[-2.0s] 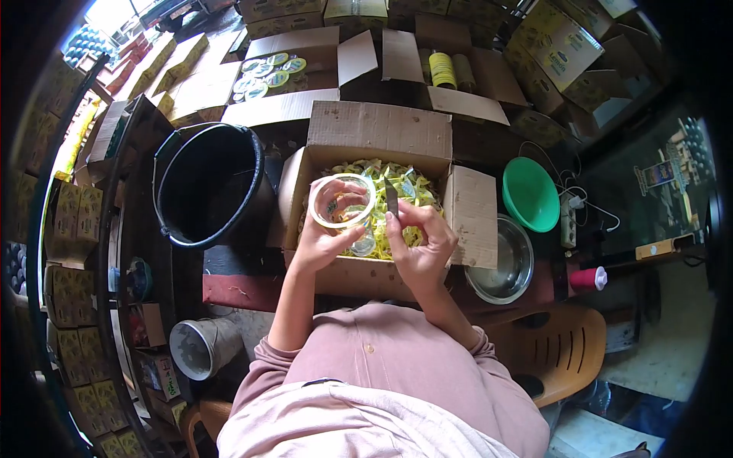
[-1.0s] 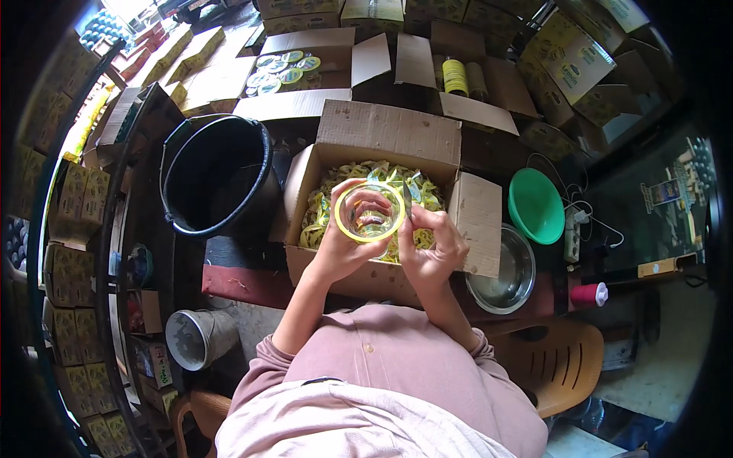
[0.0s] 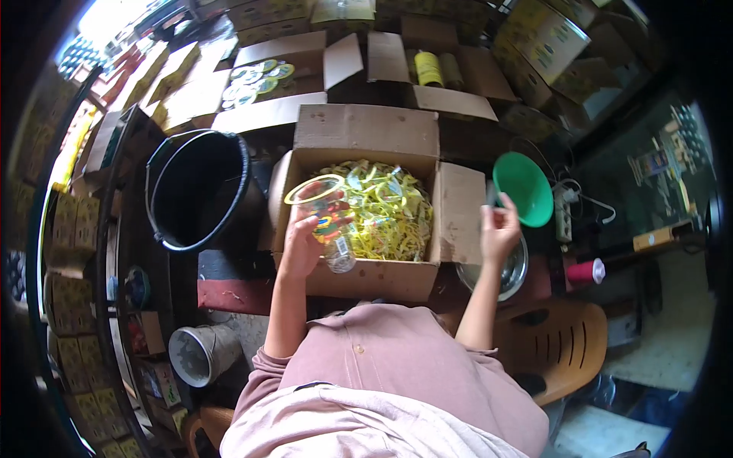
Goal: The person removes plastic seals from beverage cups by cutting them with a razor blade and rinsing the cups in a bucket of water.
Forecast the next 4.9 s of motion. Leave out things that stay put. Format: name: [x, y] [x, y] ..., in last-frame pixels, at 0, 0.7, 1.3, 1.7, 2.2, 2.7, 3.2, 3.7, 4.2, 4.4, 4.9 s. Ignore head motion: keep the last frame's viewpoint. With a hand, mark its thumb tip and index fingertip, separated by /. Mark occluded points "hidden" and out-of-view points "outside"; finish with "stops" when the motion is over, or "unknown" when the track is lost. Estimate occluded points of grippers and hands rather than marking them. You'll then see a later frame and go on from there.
clear plastic cup with yellow rim: [326, 222] [337, 225] [336, 228] [315, 207] [198, 186] [196, 191] [199, 189] [188, 197] [200, 190] [202, 149] [376, 93]
metal razor blade: [493, 200] [492, 246] hidden hidden hidden hidden hidden hidden hidden hidden hidden
left hand: [313, 216]/[322, 183] [322, 217]/[330, 186] [319, 219]/[332, 188] [302, 198]/[309, 163] [188, 192]/[197, 170] [189, 193]/[197, 178] [190, 192]/[203, 178] [190, 201]/[199, 186] [155, 219]/[151, 212] [165, 213]/[157, 207] [179, 214]/[167, 208]
right hand: [486, 207]/[500, 195] [496, 249]/[493, 244] [482, 256]/[484, 244] [473, 239]/[472, 231] [470, 240]/[473, 232] [484, 273]/[496, 264] [492, 279]/[524, 251] [184, 208]/[181, 173] [206, 206]/[201, 188] [217, 164]/[220, 142] [383, 90]/[391, 82]

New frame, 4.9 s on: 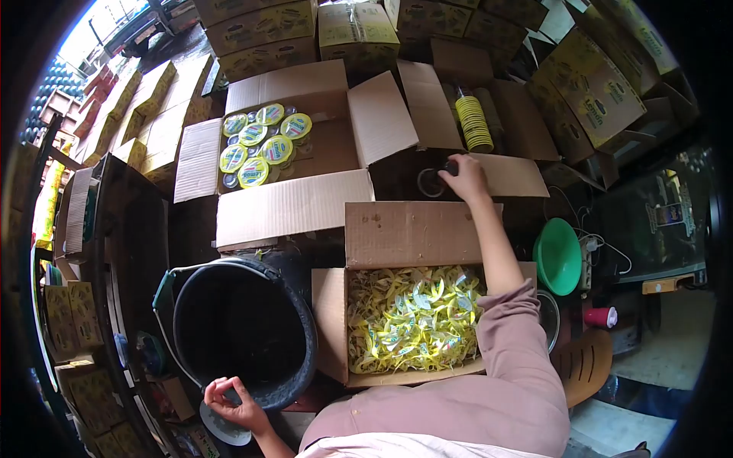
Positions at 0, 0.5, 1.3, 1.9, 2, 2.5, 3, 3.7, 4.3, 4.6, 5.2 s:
clear plastic cup with yellow rim: [436, 179] [411, 184] [417, 177] hidden hidden hidden hidden hidden hidden hidden hidden
metal razor blade: hidden hidden hidden hidden hidden hidden hidden hidden hidden [561, 335] [296, 375]
lemon drink cup with yellow rim: [295, 127] [295, 127] [291, 128] [347, 225] [374, 338] [397, 432] [378, 448] [367, 455] outside outside [225, 378]
left hand: [233, 382]/[215, 380] [232, 381]/[217, 379] [234, 382]/[206, 381] [240, 394]/[213, 400] [286, 405]/[248, 409] [418, 434]/[409, 423] [397, 443]/[387, 437] [384, 448]/[369, 443] outside/[330, 453] outside/[256, 452] [250, 384]/[217, 368]
right hand: [443, 172]/[451, 159] [412, 186]/[424, 164] [304, 143]/[287, 122] [342, 249]/[368, 161] [364, 349]/[405, 257] [532, 383]/[546, 372] [529, 310]/[531, 315] [521, 324]/[524, 317] [519, 318]/[522, 311] [560, 335]/[559, 334] [304, 390]/[301, 371]

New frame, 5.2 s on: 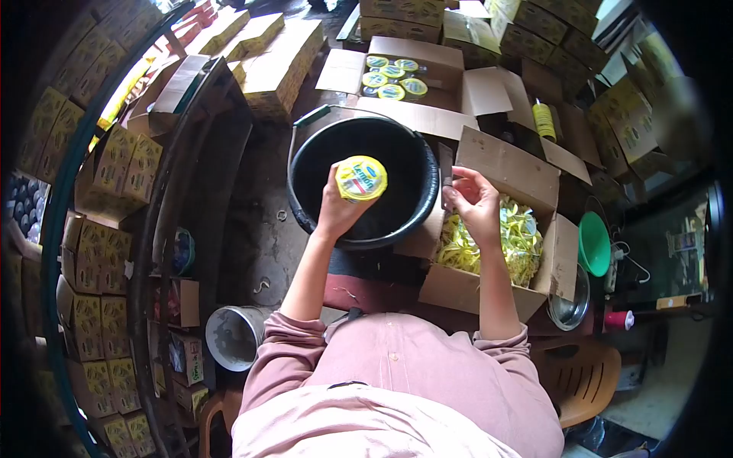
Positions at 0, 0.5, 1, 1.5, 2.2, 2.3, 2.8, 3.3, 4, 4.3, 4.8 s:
metal razor blade: [446, 172] [365, 171] [358, 176] [362, 184] [381, 189] [379, 191] [372, 188] [372, 193] [401, 192] [416, 186] [421, 197]
lemon drink cup with yellow rim: [360, 181] [356, 182] [357, 182] [358, 181] [366, 191] [368, 195] [368, 196] [369, 196] [372, 198] [372, 195] [351, 194]
left hand: [379, 196]/[358, 168] [377, 192]/[353, 164] [375, 193]/[352, 164] [375, 193]/[349, 162] [381, 208]/[372, 176] [382, 214]/[375, 180] [380, 215]/[376, 181] [382, 216]/[377, 182] [385, 215]/[378, 182] [382, 212]/[376, 182] [366, 208]/[364, 180]
right hand: [445, 190]/[451, 170] [382, 190]/[372, 173] [375, 193]/[365, 177] [384, 207]/[375, 192] [416, 196]/[395, 188] [409, 196]/[387, 190] [402, 194]/[379, 190] [405, 196]/[385, 195] [434, 192]/[411, 191] [447, 195]/[429, 186] [437, 214]/[430, 195]

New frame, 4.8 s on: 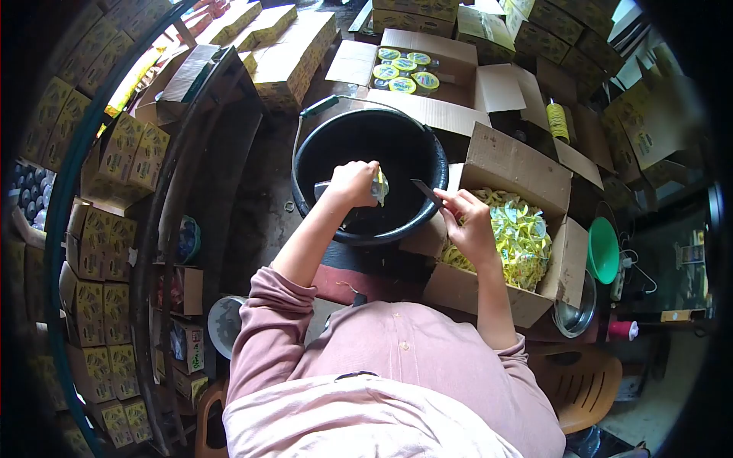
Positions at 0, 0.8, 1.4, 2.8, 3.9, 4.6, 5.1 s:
lemon drink cup with yellow rim: [357, 188] [347, 174] [339, 151] [336, 123] [342, 211] [351, 201] [353, 176]
left hand: [372, 202]/[371, 173] [357, 197]/[359, 168] [341, 173]/[352, 138] [353, 144]/[351, 109] [343, 225]/[329, 203] [349, 220]/[339, 193] [351, 196]/[352, 157]

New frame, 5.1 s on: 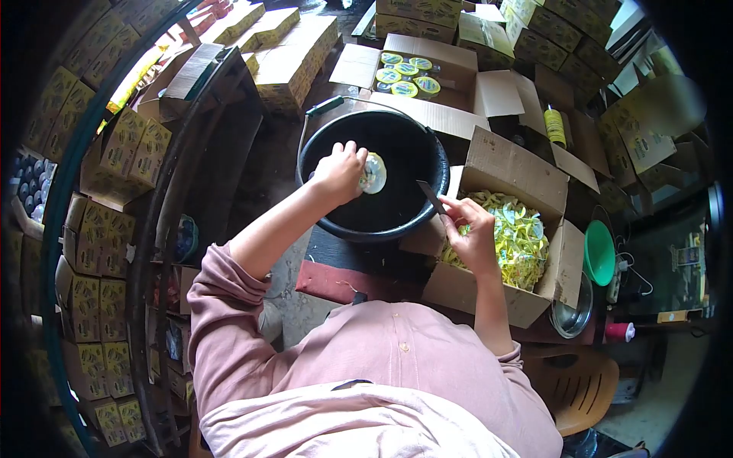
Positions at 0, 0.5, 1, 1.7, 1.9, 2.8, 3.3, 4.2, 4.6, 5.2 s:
metal razor blade: [433, 198] [434, 193] [431, 191] [453, 184] [457, 180] [424, 170] [428, 170] [431, 183] [431, 171] [506, 225]
lemon drink cup with yellow rim: [357, 174] [349, 197] [348, 207] [368, 185] [373, 179] [391, 178] [400, 181] [410, 203] [407, 179] [475, 232]
left hand: [355, 194]/[357, 155] [346, 215]/[343, 187] [341, 226]/[338, 200] [368, 198]/[362, 174] [374, 183]/[370, 166] [398, 206]/[382, 159] [398, 205]/[384, 160] [409, 242]/[426, 200] [404, 210]/[396, 157] [472, 263]/[474, 222]
right hand: [445, 217]/[442, 198] [447, 213]/[441, 193] [445, 211]/[440, 190] [451, 202]/[456, 186] [453, 197]/[458, 183] [448, 184]/[441, 170] [451, 177]/[445, 145] [445, 178]/[441, 146] [453, 165]/[450, 134] [517, 226]/[534, 200]

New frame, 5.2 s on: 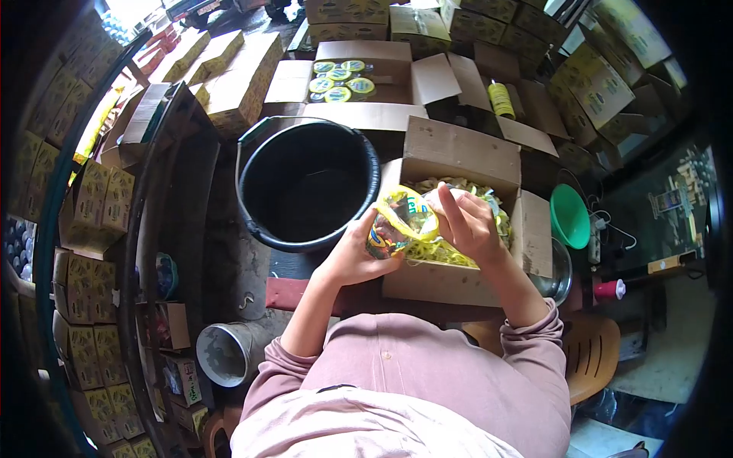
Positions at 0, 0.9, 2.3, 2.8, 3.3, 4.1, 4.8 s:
metal razor blade: [419, 211] [545, 240] [536, 204] [540, 195] [522, 211] [557, 198] [538, 204]
lemon drink cup with yellow rim: [397, 223] [522, 246] [516, 252] [507, 247] [500, 199] [498, 216] [506, 226]
yellow plastic seal: hidden hidden [533, 235] [536, 187] hidden hidden hidden
left hand: [401, 254]/[394, 213] [514, 277]/[510, 227] [502, 282]/[519, 279] [488, 278]/[514, 267] [498, 228]/[489, 189] [483, 241]/[478, 189] [492, 261]/[485, 193]
right hand: [438, 209]/[439, 179] [553, 238]/[570, 220] [524, 225]/[534, 212] [543, 194]/[545, 190] [529, 221]/[527, 207] [555, 206]/[560, 199] [553, 203]/[554, 202]

